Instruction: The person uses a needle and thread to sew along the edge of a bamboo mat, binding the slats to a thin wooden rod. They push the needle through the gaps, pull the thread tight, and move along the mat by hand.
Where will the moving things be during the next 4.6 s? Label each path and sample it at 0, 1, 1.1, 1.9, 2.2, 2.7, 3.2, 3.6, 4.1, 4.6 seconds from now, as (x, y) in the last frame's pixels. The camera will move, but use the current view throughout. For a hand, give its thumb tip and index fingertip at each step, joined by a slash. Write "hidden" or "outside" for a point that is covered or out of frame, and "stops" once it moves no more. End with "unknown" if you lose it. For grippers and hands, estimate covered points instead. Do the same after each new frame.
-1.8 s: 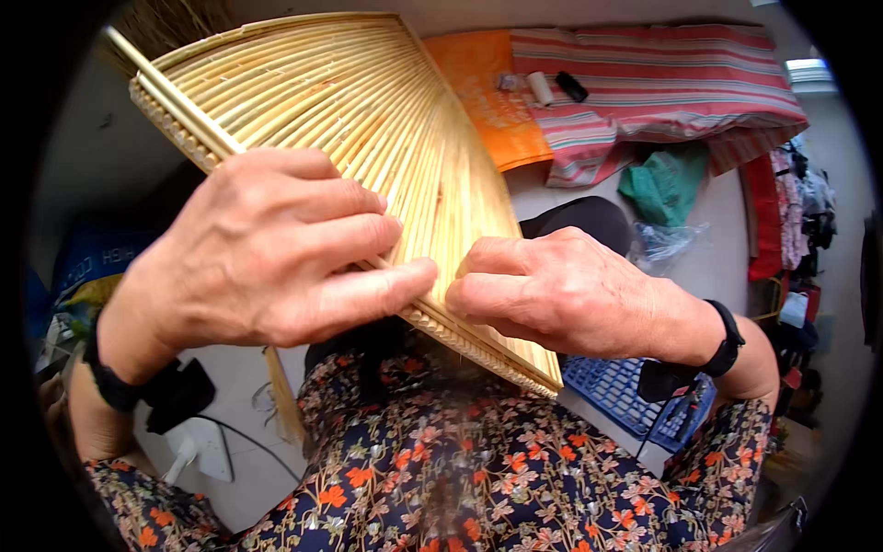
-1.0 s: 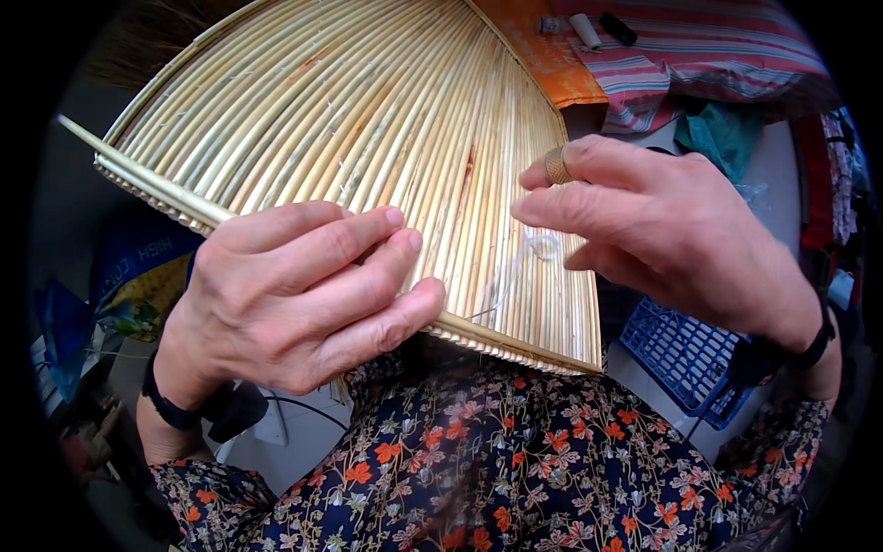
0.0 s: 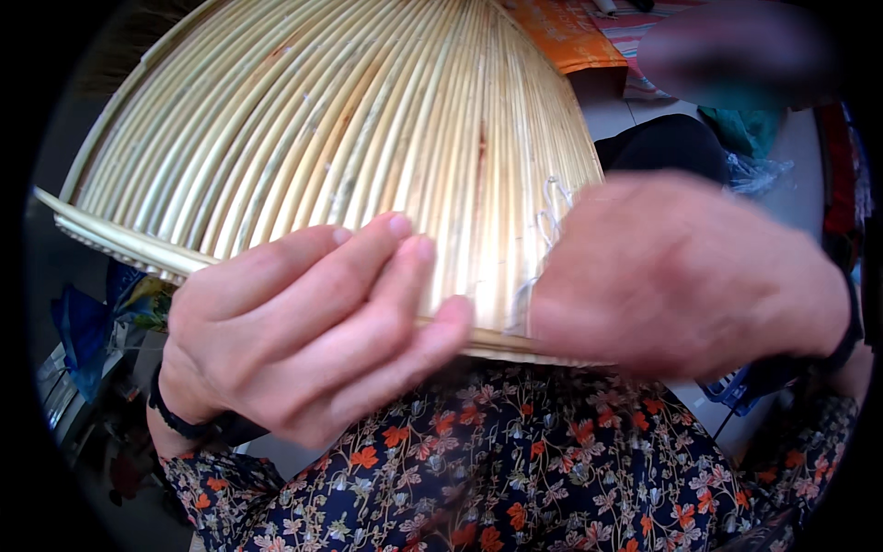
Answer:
bamboo slat mat with edge rod: (386, 124) (406, 156) (406, 158) (392, 101) (466, 100) (462, 90) (574, 151) (564, 98) (540, 125) (520, 87)
needle with white thread: (535, 269) (497, 311) (496, 313) (566, 287) (648, 221) hidden hidden hidden hidden hidden
left hand: (406, 320)/(441, 303) (367, 337)/(411, 327) (368, 341)/(413, 330) (441, 276)/(454, 248) (520, 200)/(521, 177) (516, 216)/(475, 184) (609, 154)/(615, 110) (615, 128)/(615, 80) (584, 151)/(575, 94) (533, 174)/(518, 142)
right hand: (575, 316)/(584, 295) (553, 350)/(527, 330) (550, 352)/(527, 330) (610, 293)/(579, 281) (663, 238)/(642, 222) (641, 255)/(623, 239) (685, 183)/(676, 164) (705, 161)/(701, 149) (686, 188)/(676, 175) (647, 223)/(641, 206)

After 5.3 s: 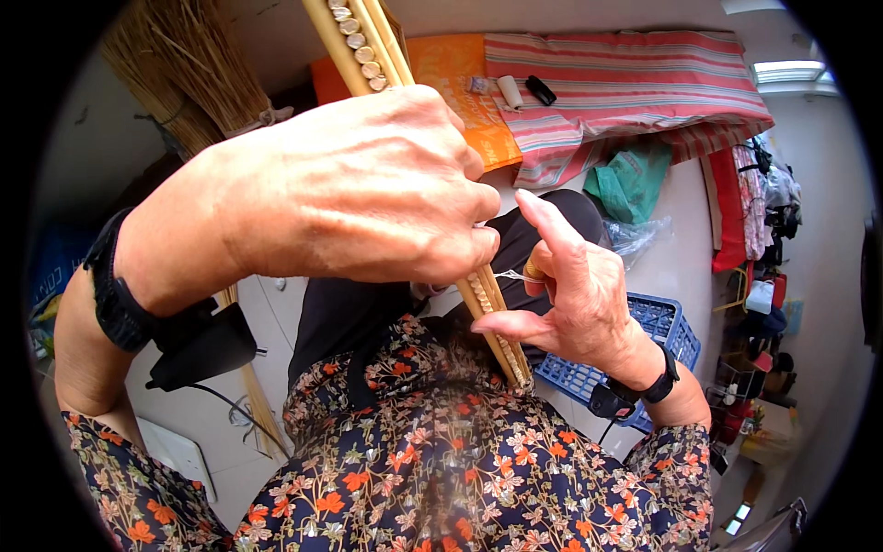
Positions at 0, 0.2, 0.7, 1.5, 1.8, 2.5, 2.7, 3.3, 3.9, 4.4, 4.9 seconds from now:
bamboo slat mat with edge rod: (421, 172) (421, 170) (429, 167) (411, 157) (402, 122) (443, 157) (460, 155) (470, 138) (456, 107) (445, 139) (437, 128)
needle with white thread: (508, 275) (503, 273) (507, 274) hidden hidden (498, 182) (498, 182) (491, 158) (428, 264) (565, 234) (535, 268)
left hand: (428, 243)/(450, 225) (429, 242)/(451, 225) (426, 240)/(458, 223) (413, 233)/(426, 219) (410, 223)/(455, 204) (416, 261)/(443, 235) (416, 253)/(446, 225) (405, 236)/(431, 203) (372, 189)/(392, 135) (383, 239)/(412, 209) (376, 241)/(399, 212)
right hand: (475, 331)/(516, 193) (469, 328)/(503, 187) (473, 312)/(506, 186) (466, 308)/(473, 184) (490, 373)/(532, 279) (545, 316)/(560, 304) (490, 276)/(484, 246) (457, 251)/(453, 218) (443, 307)/(439, 304) (608, 246)/(601, 240) (566, 264)/(566, 274)

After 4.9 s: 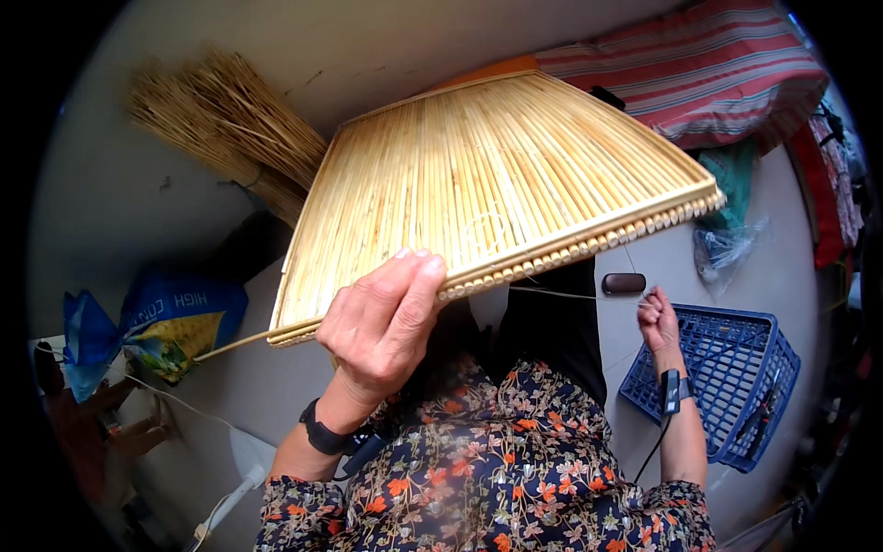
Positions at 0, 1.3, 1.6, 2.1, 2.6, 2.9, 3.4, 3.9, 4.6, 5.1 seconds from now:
bamboo slat mat with edge rod: (462, 179) (473, 222) (473, 208) (469, 151) (492, 77) (495, 75) (510, 87) (508, 94) (484, 150) (475, 178)
needle with white thread: (628, 293) hidden hidden (521, 215) (429, 160) (424, 144) (439, 157) (436, 160) (457, 221) hidden
left hand: (426, 285)/(435, 260) (442, 354)/(456, 332) (427, 320)/(435, 296) (402, 225)/(404, 157) (343, 168)/(331, 108) (348, 169)/(335, 108) (365, 178)/(353, 114) (366, 183)/(353, 120) (392, 246)/(383, 184) (411, 311)/(417, 259)
right hand: (658, 286)/(659, 296) (589, 352)/(541, 332) (590, 319)/(581, 286) (531, 263)/(530, 253) (453, 167)/(455, 173) (444, 164)/(438, 158) (457, 175)/(466, 162) (465, 179)/(460, 161) (476, 243)/(470, 232) (499, 300)/(478, 294)

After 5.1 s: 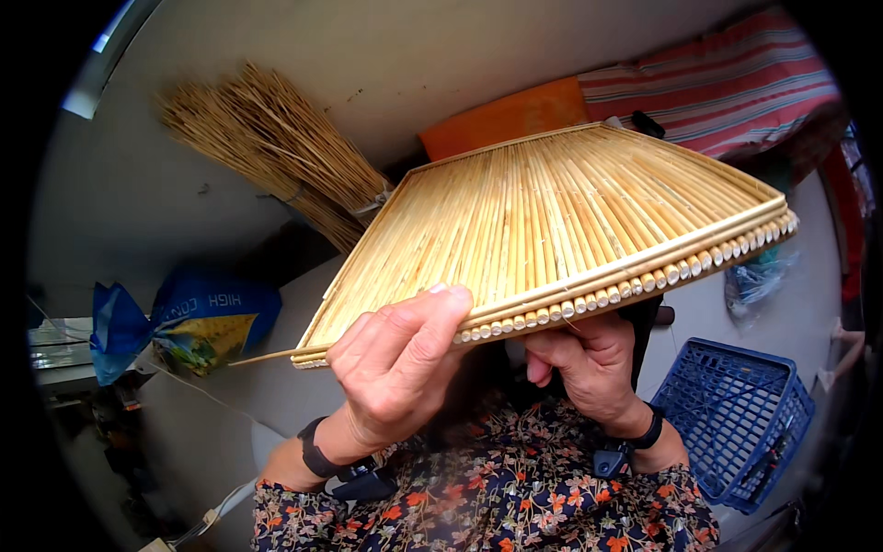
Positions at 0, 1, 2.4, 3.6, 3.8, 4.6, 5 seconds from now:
bamboo slat mat with edge rod: (517, 221) (508, 239) (508, 250) (496, 114) (494, 114) (477, 196) (485, 199)
needle with white thread: hidden hidden hidden (415, 204) (416, 200) (463, 259) hidden
left hand: (450, 334)/(459, 292) (486, 344)/(506, 311) (471, 336)/(498, 306) (368, 226)/(353, 167) (367, 226)/(352, 166) (402, 273)/(392, 214) (428, 302)/(426, 255)
right hand: (528, 334)/(510, 326) (554, 349)/(542, 330) (526, 348)/(514, 336) (441, 222)/(431, 226) (438, 218)/(428, 222) (478, 283)/(465, 276) (499, 308)/(481, 307)

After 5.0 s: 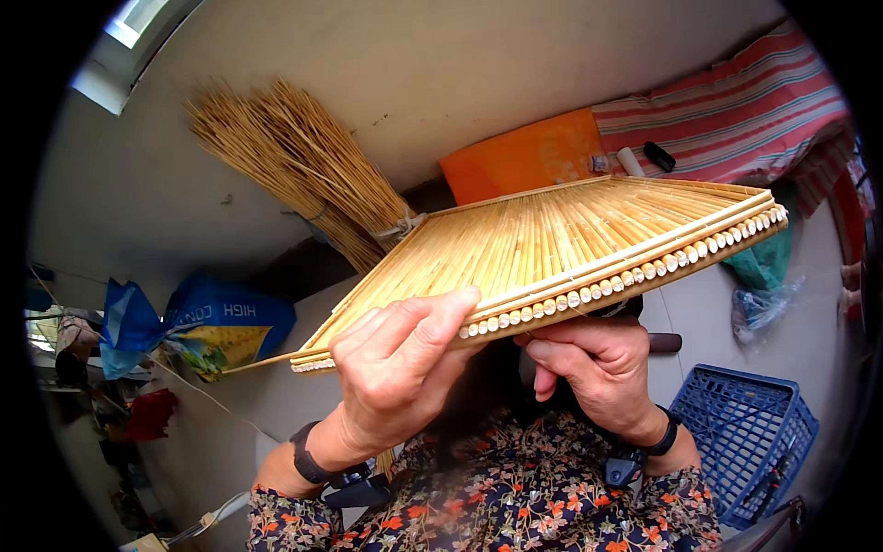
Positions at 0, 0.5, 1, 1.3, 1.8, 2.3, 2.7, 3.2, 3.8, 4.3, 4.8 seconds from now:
bamboo slat mat with edge rod: (524, 241) (537, 261) (531, 283) (537, 288) (542, 286) (556, 292) (553, 287) (530, 282) (534, 278) (526, 270) (524, 265)
left hand: (464, 336)/(471, 294) (479, 364)/(489, 320) (504, 377)/(523, 352) (511, 384)/(535, 359) (514, 380)/(538, 353) (512, 388)/(541, 362) (522, 378)/(552, 358) (509, 371)/(540, 352) (511, 373)/(540, 351) (504, 367)/(524, 352) (506, 373)/(525, 355)
right hand: (532, 343)/(515, 341) (540, 370)/(525, 359) (562, 396)/(552, 380) (587, 408)/(557, 371) (567, 381)/(556, 366) (567, 393)/(556, 371) (589, 376)/(567, 372) (580, 363)/(559, 364) (580, 361)/(553, 368) (603, 423)/(616, 391) (540, 380)/(551, 368)

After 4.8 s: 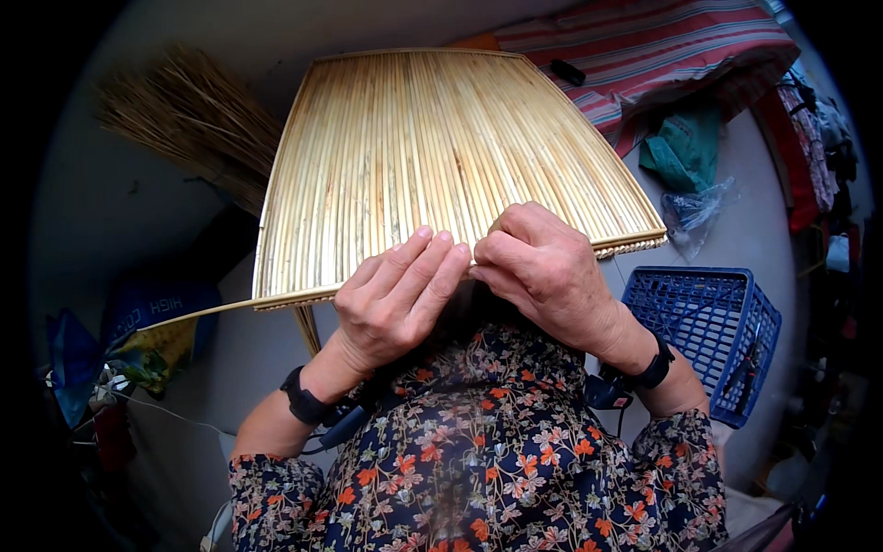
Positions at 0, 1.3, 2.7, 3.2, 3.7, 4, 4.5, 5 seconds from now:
left hand: (441, 273)/(457, 248) (393, 276)/(408, 255) (401, 280)/(402, 263) (402, 275)/(408, 260) (404, 287)/(425, 257) (411, 291)/(436, 263) (422, 277)/(441, 252) (427, 276)/(441, 252)
right hand: (479, 270)/(487, 253) (506, 268)/(504, 254) (502, 270)/(494, 248) (501, 270)/(493, 247) (499, 270)/(491, 247) (499, 277)/(490, 253) (471, 292)/(477, 262) (471, 275)/(470, 263)

